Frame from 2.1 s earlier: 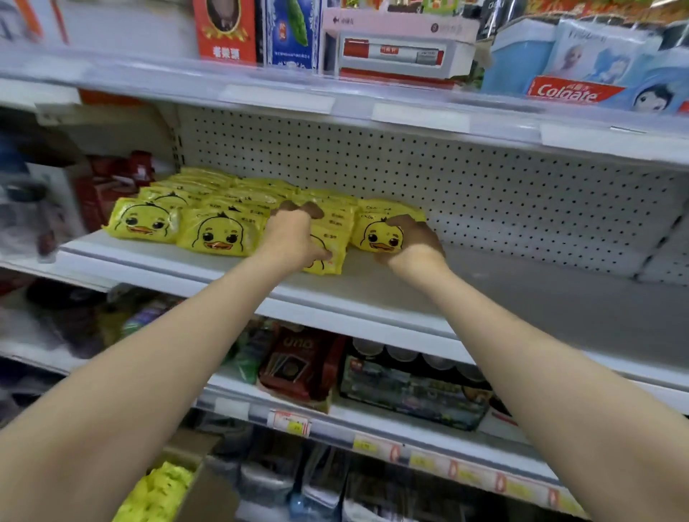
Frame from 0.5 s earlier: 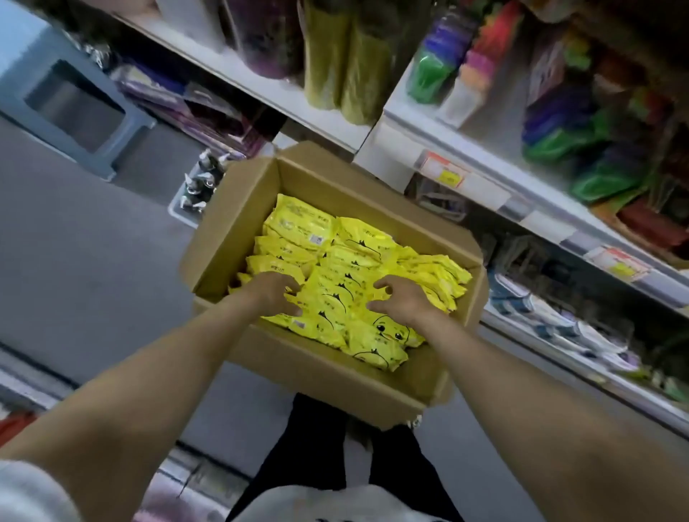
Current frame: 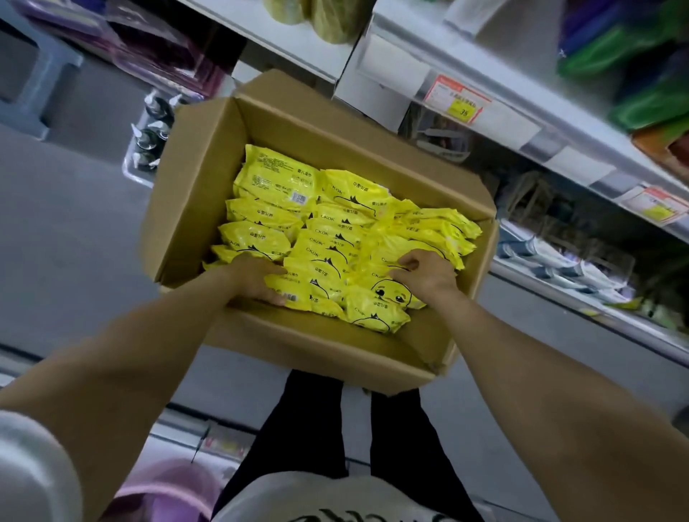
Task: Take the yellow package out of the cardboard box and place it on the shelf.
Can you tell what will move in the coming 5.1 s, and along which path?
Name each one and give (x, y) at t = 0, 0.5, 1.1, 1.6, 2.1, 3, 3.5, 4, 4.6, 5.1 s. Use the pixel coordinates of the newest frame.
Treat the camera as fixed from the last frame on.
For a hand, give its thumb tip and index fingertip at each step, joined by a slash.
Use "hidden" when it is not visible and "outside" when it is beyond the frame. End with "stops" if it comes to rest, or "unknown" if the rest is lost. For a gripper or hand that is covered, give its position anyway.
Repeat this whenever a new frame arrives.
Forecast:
yellow duck wipes pack: (291, 293) (284, 292) (283, 292) (286, 291) (289, 291) (433, 298) outside outside hidden hidden
yellow duck wipes pack: (389, 291) (381, 293) (383, 308) (384, 310) (390, 317) (509, 312) outside outside outside outside
left hand: (288, 301)/(286, 268) (285, 306)/(289, 271) (306, 297)/(299, 270) unknown
right hand: (388, 273)/(398, 265) (383, 283)/(392, 277) (385, 286)/(393, 288) (381, 278)/(384, 291) (376, 297)/(384, 280) (500, 317)/(494, 298) outside outside outside outside

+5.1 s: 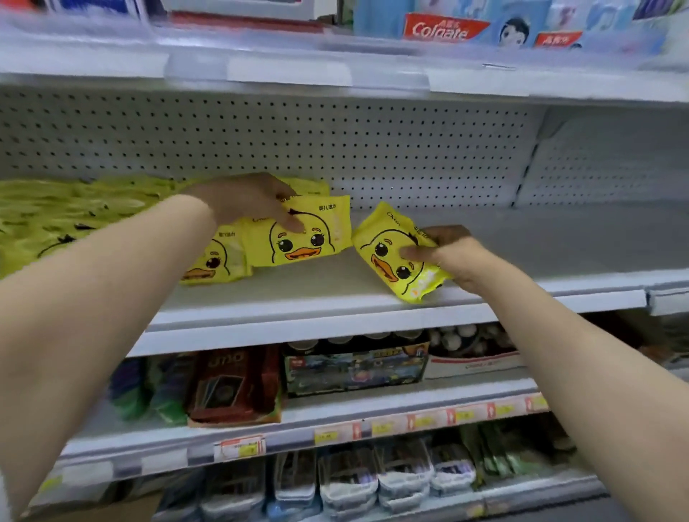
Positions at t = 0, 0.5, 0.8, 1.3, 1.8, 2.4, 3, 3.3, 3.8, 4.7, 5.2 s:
yellow duck wipes pack: (299, 230) (285, 201) (282, 211) (267, 213) (267, 213) (267, 213) (267, 213) (267, 213) (267, 213) (271, 195) (279, 199)
yellow duck wipes pack: (398, 254) (393, 234) (388, 230) (368, 232) (334, 236) (318, 224) (302, 227) (297, 227) (296, 234) stops
left hand: (305, 232)/(305, 210) (305, 214)/(298, 204) (297, 225)/(297, 205) (319, 199)/(313, 177) (323, 230)/(320, 210) (301, 212)/(296, 197) (280, 209)/(271, 203) (277, 214)/(268, 208) (281, 217)/(277, 213) (271, 200)/(270, 196) (281, 208)/(280, 195)
right hand: (398, 257)/(402, 243) (395, 236)/(402, 229) (393, 234)/(396, 224) (370, 235)/(373, 224) (346, 227)/(350, 201) (350, 216)/(349, 201) (340, 209)/(338, 206) (333, 213)/(332, 206) (330, 222)/(330, 215) (323, 203)/(317, 196) (317, 208)/(316, 198)

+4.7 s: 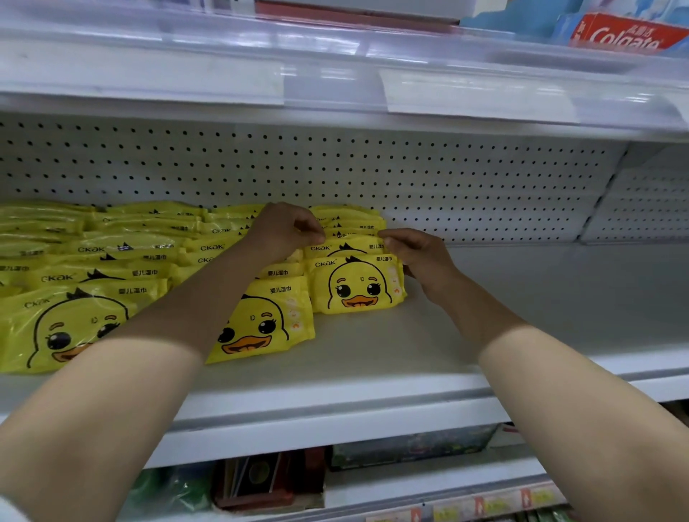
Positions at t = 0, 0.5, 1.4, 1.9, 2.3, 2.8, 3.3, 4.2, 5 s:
yellow duck wipes pack: (356, 284) (356, 284) (356, 284) (356, 284) (356, 284) (357, 276) (371, 289) (372, 311) (372, 311)
left hand: (325, 240)/(324, 234) (337, 250)/(337, 234) (337, 249)/(334, 245) (332, 235)/(328, 229) (348, 252)/(333, 227) (341, 305)/(327, 237) (351, 325)/(329, 252) outside outside
right hand: (385, 243)/(380, 235) (379, 250)/(379, 238) (382, 246)/(380, 242) (379, 235)/(382, 223) (374, 250)/(378, 220) (367, 298)/(393, 225) (383, 316)/(394, 245) outside outside

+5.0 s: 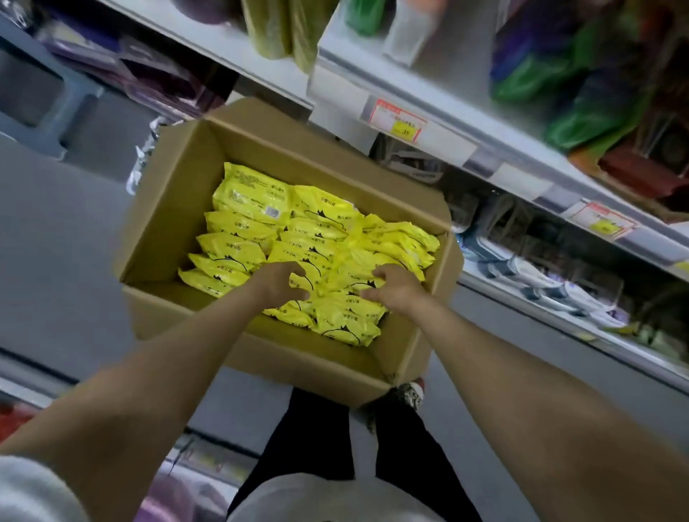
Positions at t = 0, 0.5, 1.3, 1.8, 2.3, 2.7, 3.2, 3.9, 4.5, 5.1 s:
yellow duck wipes pack: (325, 206) (325, 206) (325, 206) (325, 206) (330, 217) (338, 233) (420, 313) outside outside hidden
yellow duck wipes pack: (355, 274) (355, 274) (348, 279) (345, 291) (344, 296) (351, 304) (482, 383) outside outside outside
left hand: (310, 297)/(303, 275) (308, 288)/(302, 276) (298, 260)/(293, 261) (328, 233)/(321, 200) (323, 233)/(319, 204) (324, 229)/(306, 238) (416, 295)/(391, 275) outside outside unknown
right hand: (356, 293)/(373, 275) (352, 296)/(374, 277) (348, 281)/(367, 277) (349, 294)/(371, 278) (344, 298)/(372, 281) (352, 302)/(377, 280) (459, 366)/(462, 346) outside outside outside

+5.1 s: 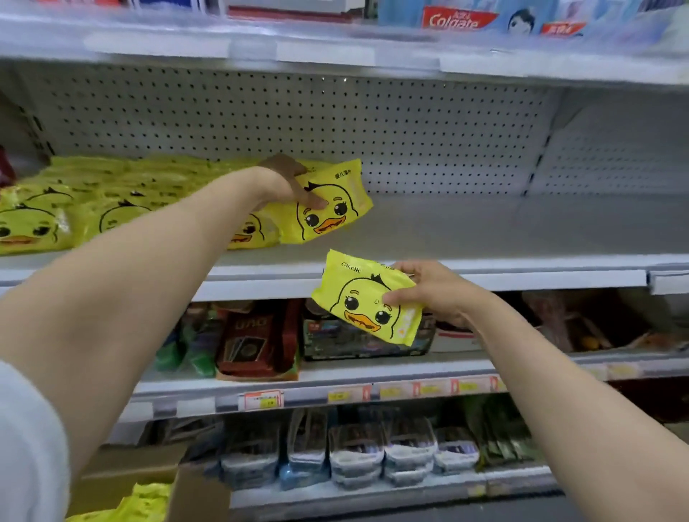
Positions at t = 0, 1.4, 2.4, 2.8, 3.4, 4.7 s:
yellow duck wipes pack: (322, 203) (292, 179) (292, 179) (292, 179) (292, 179) hidden
yellow duck wipes pack: (368, 299) (341, 231) (312, 229) (313, 223) (318, 223) (304, 235)
left hand: (330, 205)/(316, 186) (338, 202)/(341, 198) (308, 208)/(306, 205) (307, 203)/(303, 200) (310, 204)/(303, 201) (6, 475)/outside
right hand: (386, 304)/(382, 287) (353, 225)/(358, 211) (342, 211)/(347, 212) (340, 201)/(344, 203) (348, 201)/(354, 198) (83, 443)/(86, 390)

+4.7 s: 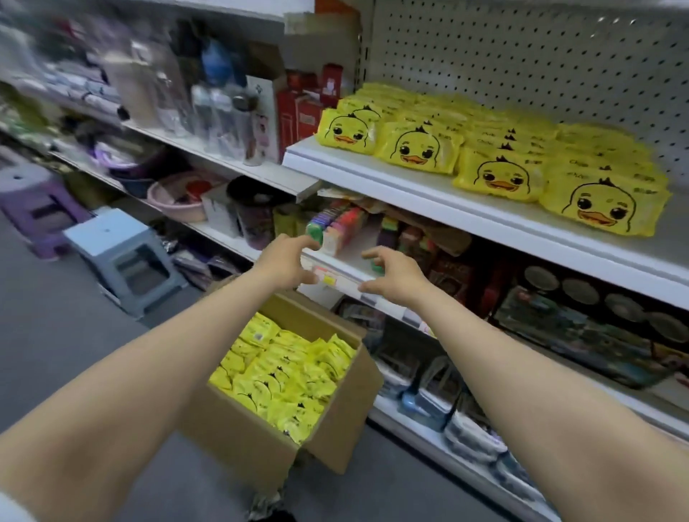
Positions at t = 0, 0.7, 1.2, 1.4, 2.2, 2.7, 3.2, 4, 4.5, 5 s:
yellow duck wipes pack: hidden (296, 359) (296, 359) (299, 364) (271, 362) (284, 358) (335, 333) (342, 346) (343, 349) (357, 370)
yellow duck wipes pack: hidden hidden hidden hidden hidden hidden (318, 356) (321, 369) (301, 386) (303, 384)
left hand: (319, 283)/(316, 250) (244, 341)/(247, 331) (276, 369)/(278, 366) (283, 369)/(285, 366) (287, 350)/(282, 359) (297, 342)/(293, 354) (320, 353)/(324, 347) (320, 365)/(315, 363) (315, 362)/(307, 372) (311, 375)/(312, 381)
right hand: (357, 288)/(362, 257) (283, 347)/(297, 344) (303, 383)/(324, 373) (318, 390)/(326, 379) (275, 373)/(286, 380) (285, 363)/(313, 368) (336, 350)/(350, 363) (344, 362)/(355, 372) (347, 367)/(353, 369) (356, 384)/(365, 387)

